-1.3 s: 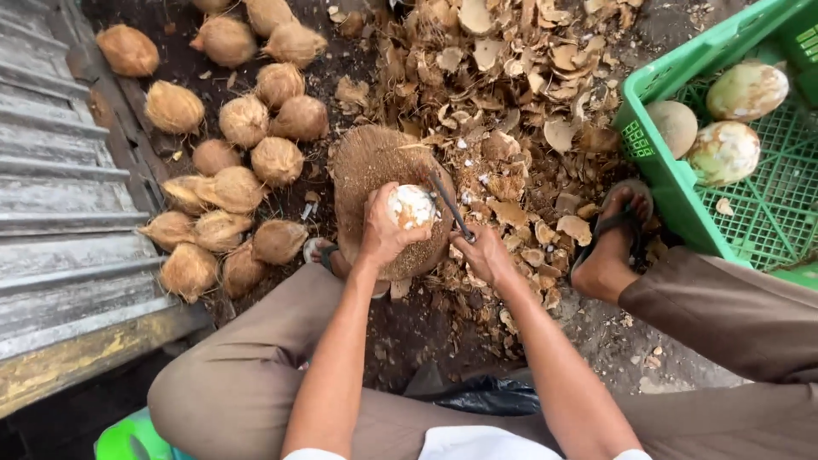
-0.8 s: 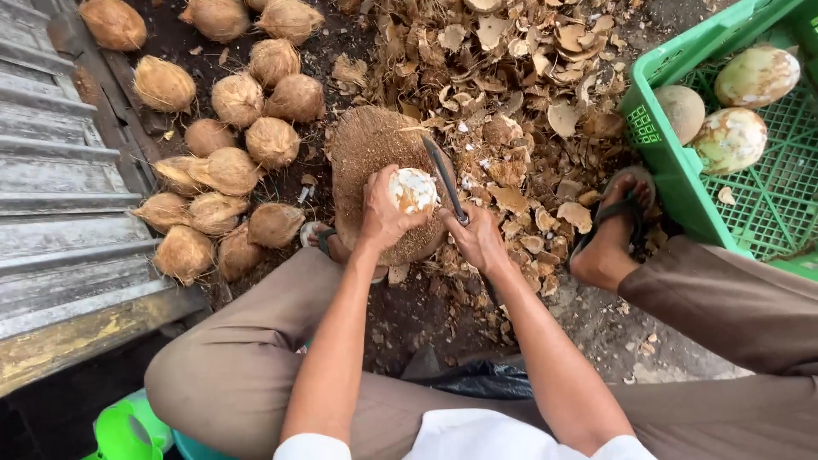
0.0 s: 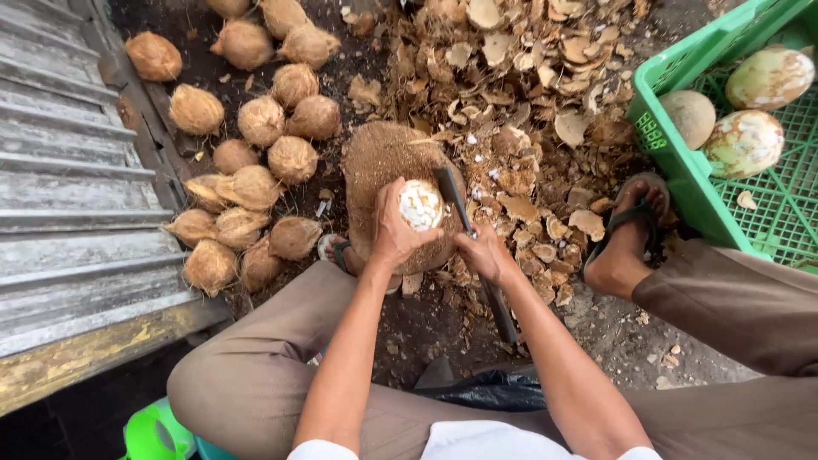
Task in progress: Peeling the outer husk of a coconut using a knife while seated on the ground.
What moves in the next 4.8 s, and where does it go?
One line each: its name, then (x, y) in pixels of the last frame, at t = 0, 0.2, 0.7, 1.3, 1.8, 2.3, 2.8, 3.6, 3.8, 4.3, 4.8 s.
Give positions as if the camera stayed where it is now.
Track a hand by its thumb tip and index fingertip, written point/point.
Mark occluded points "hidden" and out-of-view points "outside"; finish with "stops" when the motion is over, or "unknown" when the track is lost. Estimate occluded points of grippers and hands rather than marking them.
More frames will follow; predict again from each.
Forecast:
long dark machete knife: (474, 243) (474, 238) (476, 227) (469, 230) (481, 229) (476, 231) (489, 221) (481, 235) (488, 233) (480, 245) (493, 236)
left hand: (439, 233)/(399, 180) (434, 229)/(399, 176) (437, 223)/(399, 176) (440, 223)/(404, 173) (441, 229)/(414, 173) (438, 233)/(414, 174) (445, 222)/(404, 183) (445, 221)/(406, 181) (448, 222)/(406, 182) (446, 228)/(405, 191) (427, 238)/(407, 176)
right hand: (452, 235)/(456, 247) (452, 234)/(458, 245) (458, 220)/(457, 234) (448, 222)/(457, 242) (455, 217)/(469, 240) (465, 239)/(467, 250) (465, 221)/(475, 238) (460, 232)/(473, 249) (460, 225)/(467, 239) (456, 230)/(461, 244) (471, 227)/(471, 238)

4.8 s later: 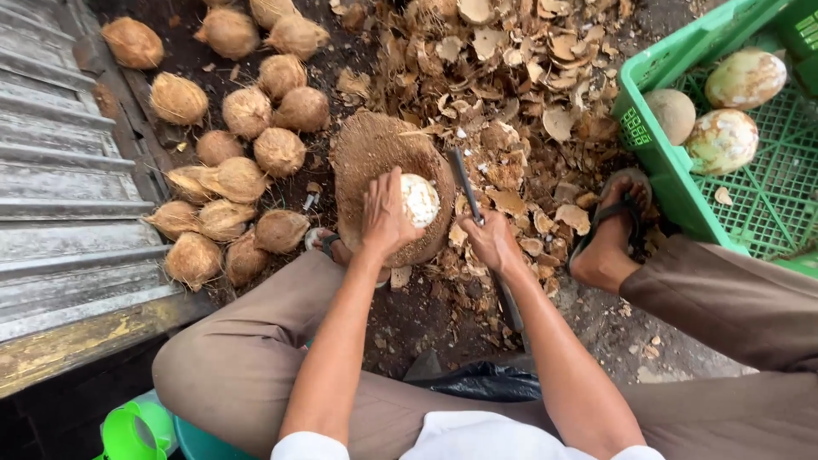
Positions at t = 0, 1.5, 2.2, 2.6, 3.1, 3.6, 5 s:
partly peeled white coconut: (415, 202) (398, 196) (412, 190) (412, 191) (417, 195) (420, 198) (444, 194)
long dark machete knife: (483, 230) (463, 238) (463, 232) (462, 231) (473, 220) (476, 216) (490, 279)
left hand: (418, 232)/(398, 170) (419, 220)/(376, 170) (427, 218)/(397, 164) (426, 219)/(399, 168) (419, 222)/(398, 166) (418, 226)/(403, 170) (454, 215)/(429, 165)
right hand: (461, 221)/(461, 232) (446, 236)/(445, 246) (449, 228)/(449, 240) (438, 227)/(450, 246) (453, 211)/(458, 230) (454, 205)/(455, 220) (454, 208)/(454, 171)

